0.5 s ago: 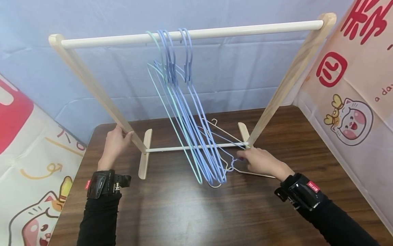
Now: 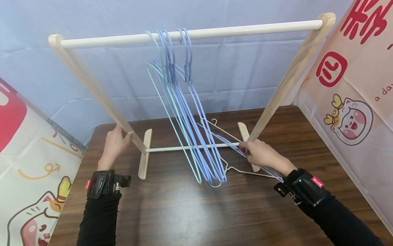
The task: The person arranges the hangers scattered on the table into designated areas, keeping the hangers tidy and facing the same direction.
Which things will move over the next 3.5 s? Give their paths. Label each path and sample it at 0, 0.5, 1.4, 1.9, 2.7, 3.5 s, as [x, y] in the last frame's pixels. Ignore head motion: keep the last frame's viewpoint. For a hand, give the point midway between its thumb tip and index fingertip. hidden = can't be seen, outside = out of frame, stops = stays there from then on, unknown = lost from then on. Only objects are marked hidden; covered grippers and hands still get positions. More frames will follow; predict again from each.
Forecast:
blue plastic hanger: [241, 150] [241, 152] [239, 145] [237, 135] [229, 123] [219, 111]
right hand: [250, 154] [252, 150] [254, 143] [253, 134] [244, 124] [233, 115]

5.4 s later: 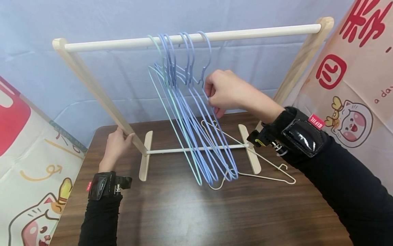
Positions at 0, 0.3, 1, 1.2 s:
right hand: [215, 100] [212, 102] [218, 104] [222, 105]

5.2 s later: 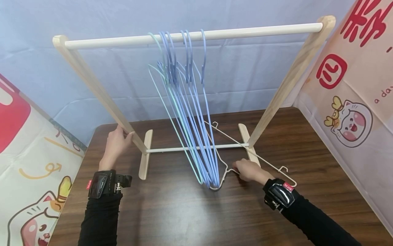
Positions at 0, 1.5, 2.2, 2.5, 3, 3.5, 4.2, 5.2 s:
beige plastic hanger: [244, 159] [245, 149] [247, 152] [246, 150] [247, 148] [249, 144] [251, 134] [245, 113]
right hand: [245, 173] [257, 154] [261, 150] [262, 150] [263, 147] [266, 142] [270, 134] [262, 118]

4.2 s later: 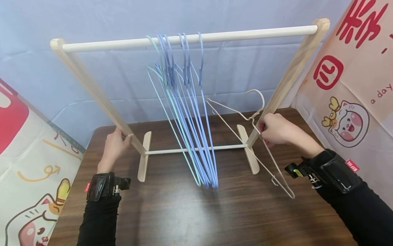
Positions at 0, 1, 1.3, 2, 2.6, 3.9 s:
beige plastic hanger: [249, 135] [243, 114] [243, 107] [244, 95] [239, 89] [231, 99]
right hand: [268, 135] [260, 119] [260, 114] [264, 102] [259, 93] [242, 95]

